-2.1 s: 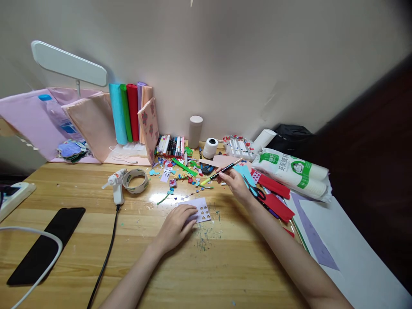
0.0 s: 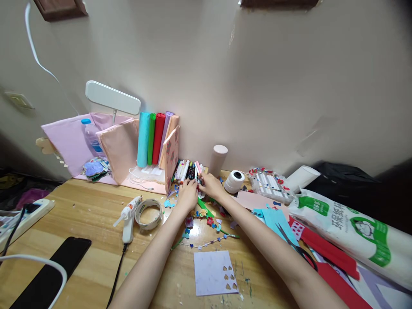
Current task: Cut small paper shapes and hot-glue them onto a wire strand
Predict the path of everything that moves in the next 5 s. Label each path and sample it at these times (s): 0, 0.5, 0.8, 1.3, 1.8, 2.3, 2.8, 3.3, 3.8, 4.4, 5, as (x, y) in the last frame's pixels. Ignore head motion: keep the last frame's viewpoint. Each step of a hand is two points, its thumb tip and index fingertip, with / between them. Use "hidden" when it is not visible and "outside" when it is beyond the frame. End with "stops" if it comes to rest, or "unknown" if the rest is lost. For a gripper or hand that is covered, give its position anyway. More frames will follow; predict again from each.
lilac paper with heart cutouts: (215, 273) (215, 273) (215, 273) (215, 273) (215, 273) (215, 273) (215, 273) (218, 270) (211, 262) (216, 266) (225, 270)
light blue paper sheet: (278, 224) (278, 224) (278, 224) (278, 224) (278, 224) (278, 224) (278, 224) (278, 224) (285, 228) (279, 217) (285, 214)
white paper with punched edge: hidden hidden hidden (259, 223) (259, 223) (259, 223) (259, 223) (259, 223) (269, 229) (265, 228) (273, 221)
left hand: (195, 189)/(199, 184) (193, 189)/(194, 186) (192, 188)/(195, 185) (206, 194)/(209, 202) (183, 183)/(180, 180) (182, 179)/(178, 178) (198, 183)/(199, 178) (216, 250)/(217, 247) (230, 292)/(234, 272) (234, 300)/(240, 286) unknown
right hand: (199, 184)/(199, 179) (198, 187)/(198, 182) (198, 182)/(197, 181) (204, 203)/(203, 203) (193, 180)/(194, 183) (200, 183)/(196, 182) (231, 202)/(226, 203) (279, 257)/(273, 248) (308, 257)/(299, 239) (287, 247)/(280, 234) (293, 240)/(283, 230)

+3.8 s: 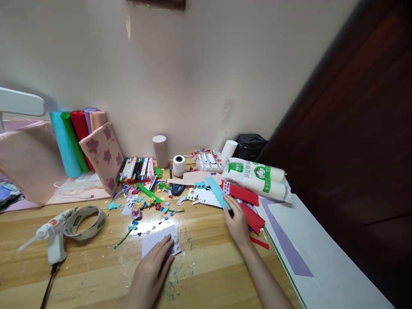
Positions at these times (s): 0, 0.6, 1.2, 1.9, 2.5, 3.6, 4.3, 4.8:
lilac paper with heart cutouts: (161, 243) (163, 243) (170, 243) (180, 242) (176, 244) (167, 257) (172, 249) (171, 249)
black marker with blue end and green cap: hidden hidden (188, 197) (188, 197) (197, 199) (213, 234) (187, 223) (187, 224)
light blue paper sheet: (218, 192) (214, 185) (218, 181) (221, 188) stops
white paper with punched edge: (203, 197) (203, 197) (208, 190) (205, 194) (201, 197) stops
right hand: (226, 206)/(222, 196) (216, 205)/(211, 197) (219, 198)/(214, 194) (193, 195)/(192, 197) (193, 199)/(189, 198) (203, 227)/(195, 230) (169, 225)/(178, 231) (171, 226)/(179, 233)

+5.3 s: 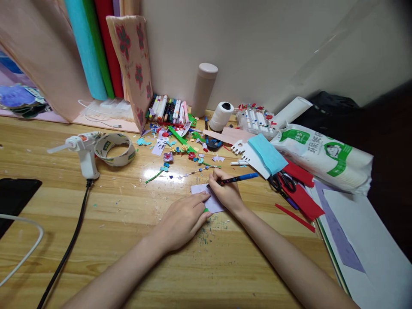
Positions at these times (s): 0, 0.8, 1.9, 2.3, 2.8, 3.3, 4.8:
black marker with blue end and green cap: (234, 179) (234, 178) (233, 178) (234, 177) (244, 182) (239, 178) (240, 177)

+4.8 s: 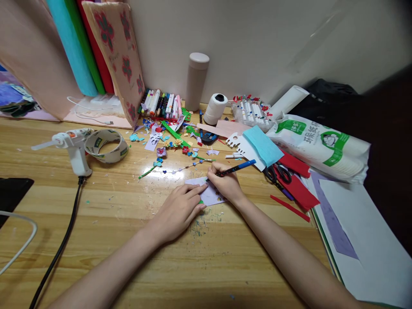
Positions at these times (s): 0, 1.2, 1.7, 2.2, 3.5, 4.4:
black marker with blue end and green cap: (232, 170) (242, 167) (239, 169) stops
left hand: (205, 206)/(205, 206) (206, 208)/(205, 205) (218, 205)/(212, 198) (220, 203)/(215, 197) (221, 205)/(215, 202) (221, 205)/(214, 201)
right hand: (208, 170)/(217, 178) (215, 160)/(220, 172) (211, 165)/(219, 176) (212, 167)/(221, 177) (213, 167)/(221, 177) (213, 172)/(222, 179)

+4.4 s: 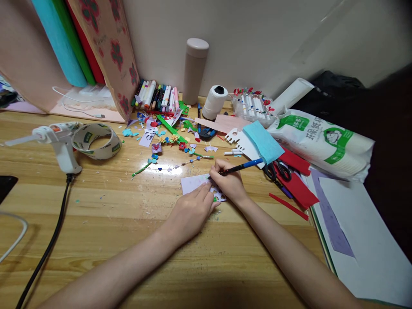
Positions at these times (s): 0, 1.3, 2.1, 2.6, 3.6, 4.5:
black marker with blue end and green cap: (237, 168) (245, 169) (244, 167) (245, 168) (244, 166) (251, 166)
right hand: (211, 170)/(220, 177) (216, 165)/(224, 175) (216, 167)/(225, 176) (216, 164)/(225, 174) (218, 168)/(227, 175) (217, 158)/(221, 167)

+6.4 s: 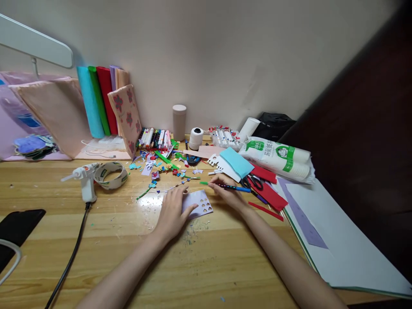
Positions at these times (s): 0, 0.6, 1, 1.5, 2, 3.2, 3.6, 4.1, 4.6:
lilac paper with heart cutouts: (196, 204) (195, 211) (194, 208) (200, 209) (197, 190) (180, 181) (183, 184) stops
black-handled scissors: (252, 181) (249, 183) (246, 182) (246, 181) (242, 178) (217, 197) (201, 221) stops
light blue paper sheet: (236, 162) (236, 162) (236, 162) (236, 162) (244, 157) (224, 168) stops
left hand: (196, 205)/(192, 191) (195, 214)/(188, 203) (195, 207)/(191, 207) (199, 202)/(195, 207) (192, 197)/(193, 194) (175, 185)/(173, 190) (179, 190)/(178, 193) (183, 193)/(182, 193) (183, 194)/(181, 195)
right hand: (210, 186)/(209, 189) (253, 187)/(259, 186) (245, 182)/(252, 189) (245, 185)/(252, 189) (239, 171)/(233, 187) (214, 196)/(202, 212) (196, 221)/(195, 240) (197, 219)/(196, 238) (201, 221)/(196, 238)

